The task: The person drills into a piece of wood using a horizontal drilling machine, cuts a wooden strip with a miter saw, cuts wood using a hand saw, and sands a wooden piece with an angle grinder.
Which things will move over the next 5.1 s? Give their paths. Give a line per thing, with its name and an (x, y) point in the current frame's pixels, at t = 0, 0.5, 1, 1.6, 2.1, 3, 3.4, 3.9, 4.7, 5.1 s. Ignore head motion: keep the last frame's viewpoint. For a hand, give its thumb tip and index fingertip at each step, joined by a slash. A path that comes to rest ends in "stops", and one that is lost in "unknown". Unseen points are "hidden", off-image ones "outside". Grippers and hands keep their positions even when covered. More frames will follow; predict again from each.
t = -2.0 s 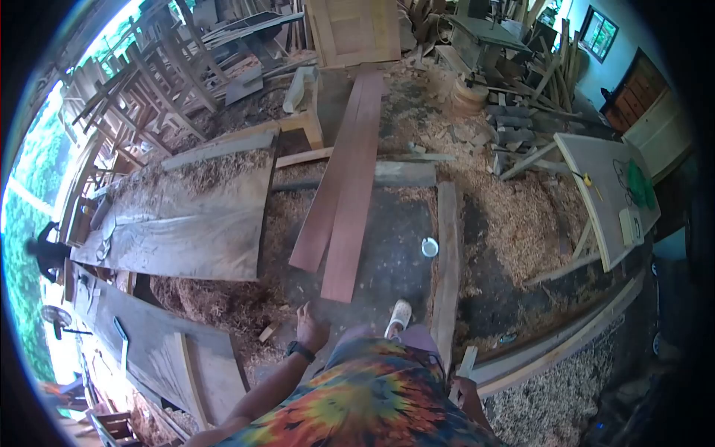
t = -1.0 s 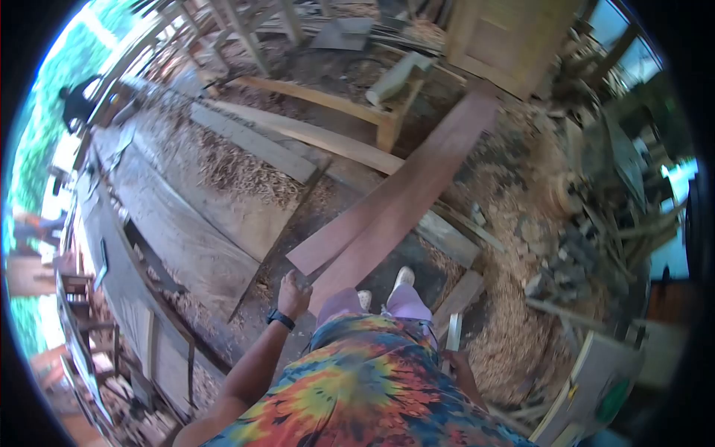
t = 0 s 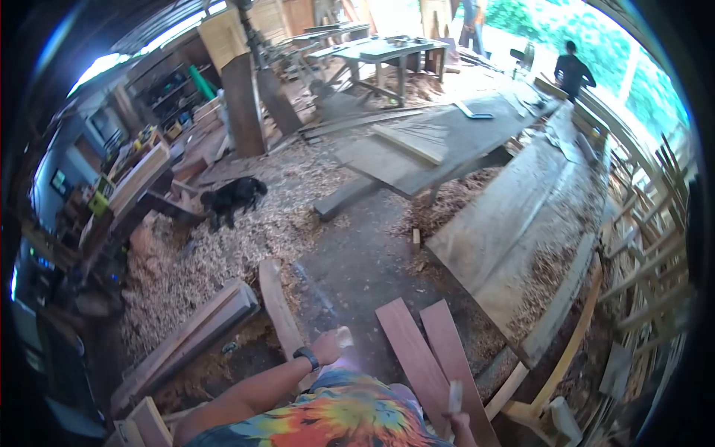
short pale wood block: (455, 405) (330, 277) (251, 240) (202, 195) (215, 178) (224, 150) (219, 141) (198, 143) (186, 137) (176, 136)
left hand: (346, 347)/(336, 329) (274, 297)/(264, 290) (242, 232)/(246, 236) (183, 195)/(188, 199) (214, 174)/(216, 176) (228, 145)/(227, 153) (222, 136)/(222, 143) (201, 139)/(199, 146) (187, 135)/(186, 140) (179, 132)/(178, 137)
right hand: (440, 412)/(448, 411) (330, 292)/(342, 285) (264, 247)/(263, 237) (281, 181)/(284, 180) (320, 166)/(320, 167) (287, 116)/(287, 117) (261, 107)/(262, 108) (243, 116)/(244, 117) (221, 117)/(222, 119) (212, 111)/(213, 112)

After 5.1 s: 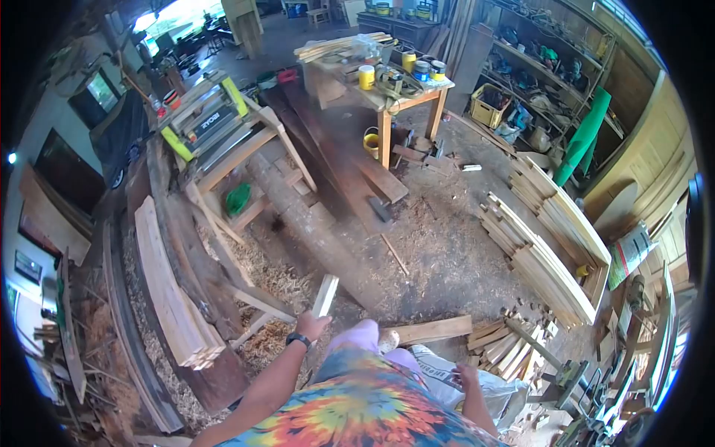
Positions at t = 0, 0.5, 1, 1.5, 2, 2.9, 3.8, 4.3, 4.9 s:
short pale wood block: (322, 305) (341, 256) (379, 212) (427, 160) (450, 140) (463, 119) (484, 144) (493, 153) (530, 188)
left hand: (330, 316)/(317, 317) (353, 263)/(338, 266) (389, 217)/(380, 219) (433, 165)/(424, 165) (456, 145)/(446, 147) (470, 123)/(463, 124) (486, 147)/(483, 145) (496, 160)/(489, 157) (529, 190)/(525, 186)
right hand: (455, 361)/(455, 361) (453, 372)/(448, 377) (472, 328)/(469, 332) (499, 237)/(496, 241) (508, 229)/(509, 232) (520, 166)/(517, 173) (488, 178)/(483, 183) (494, 247)/(490, 250) (493, 258)/(489, 258)

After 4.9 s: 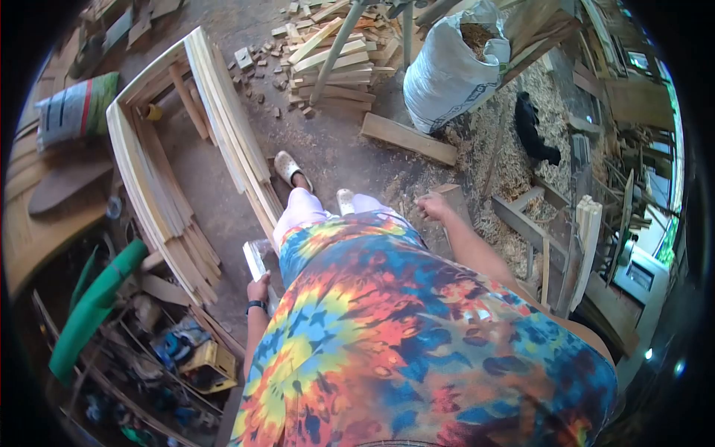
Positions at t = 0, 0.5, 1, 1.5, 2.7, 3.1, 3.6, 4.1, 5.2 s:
short pale wood block: (259, 272) (208, 203) (227, 222) (196, 184) (162, 43) (159, 21) outside hidden hidden
left hand: (269, 270)/(265, 275) (215, 195)/(216, 202) (235, 217)/(229, 230) (203, 179)/(201, 190) (169, 34)/(164, 52) (163, 15)/(157, 30) outside unknown
right hand: (414, 199)/(414, 201) (396, 164)/(396, 166) (403, 183)/(399, 183) (370, 155)/(368, 157) (316, 13)/(317, 18) outside outside outside outside

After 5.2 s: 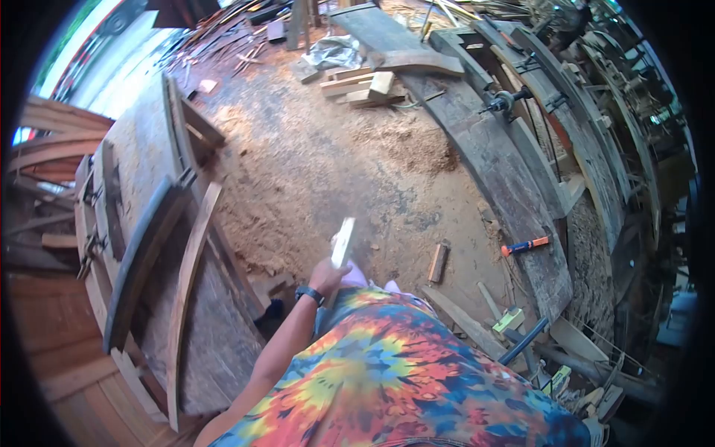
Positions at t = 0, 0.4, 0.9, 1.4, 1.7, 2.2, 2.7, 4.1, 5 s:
short pale wood block: (340, 250) (318, 161) (352, 108) (346, 60) (313, 52) (237, 57) (231, 61) (249, 106) (228, 86)
long thin wooden strip: hidden hidden hidden hidden hidden hidden hidden (193, 192) (224, 101)
left hand: (349, 266)/(340, 262) (325, 186)/(318, 188) (348, 140)/(337, 144) (356, 91)/(342, 98) (327, 76)/(318, 82) (254, 70)/(252, 80) (250, 81)/(245, 88) (197, 203)/(193, 204) (220, 99)/(223, 99)
right hand: (433, 321)/(433, 321) (431, 257)/(432, 258) (430, 181)/(430, 185) (443, 139)/(443, 143) (416, 119)/(417, 124) (367, 99)/(367, 102) (263, 76)/(266, 83) (253, 103)/(248, 100) (229, 90)/(231, 91)

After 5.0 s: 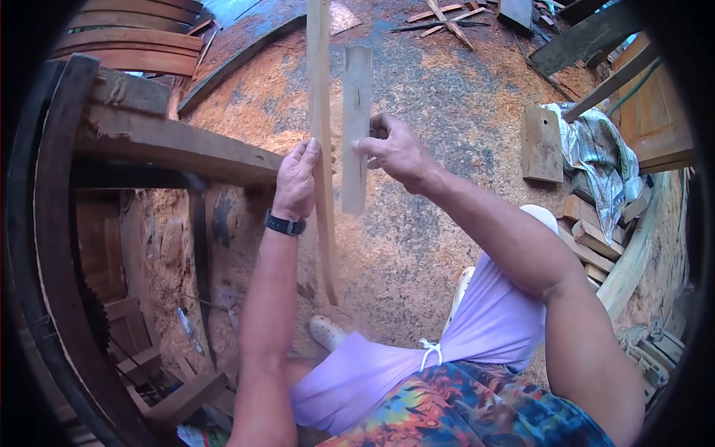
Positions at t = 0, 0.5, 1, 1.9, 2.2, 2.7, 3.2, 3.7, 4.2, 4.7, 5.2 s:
short pale wood block: (356, 130) (362, 157) (371, 156) (376, 157) (367, 161) (377, 183) (537, 270) (579, 199) (579, 199) (579, 199) hidden
long thin wooden strip: (322, 151) (344, 179) (350, 187) (353, 184) (349, 175) (336, 109) hidden hidden hidden outside outside
left hand: (311, 137)/(325, 137) (345, 160)/(342, 157) (352, 166)/(341, 159) (358, 167)/(344, 160) (355, 169)/(345, 162) (363, 169)/(347, 145) unknown
right hand: (357, 133)/(363, 125) (357, 157)/(355, 151) (360, 157)/(350, 153) (361, 157)/(352, 155) (361, 162)/(350, 156) (403, 164)/(388, 135) (627, 311)/(613, 304) unknown

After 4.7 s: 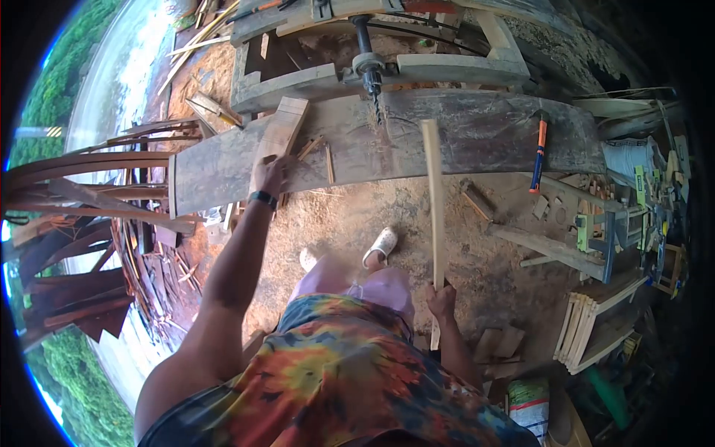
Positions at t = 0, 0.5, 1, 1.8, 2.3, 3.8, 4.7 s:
long thin wooden strip: (438, 229) (436, 229) (397, 225) (386, 205) (396, 222) (401, 218) (375, 146)
thick curved wood piece: (277, 143) (277, 147) (277, 157) (375, 166) (377, 176) (383, 150) (383, 148)
left hand: (285, 151)/(281, 153) (285, 166)/(251, 146) (280, 177)/(260, 155) (370, 174)/(375, 138) (375, 177)/(386, 145) (370, 162)/(363, 120) (359, 150)/(364, 120)
right hand: (425, 281)/(429, 281) (431, 277)/(437, 278) (398, 267)/(404, 266) (379, 231)/(387, 232) (386, 263)/(391, 264) (387, 263)/(393, 265) (415, 153)/(422, 158)

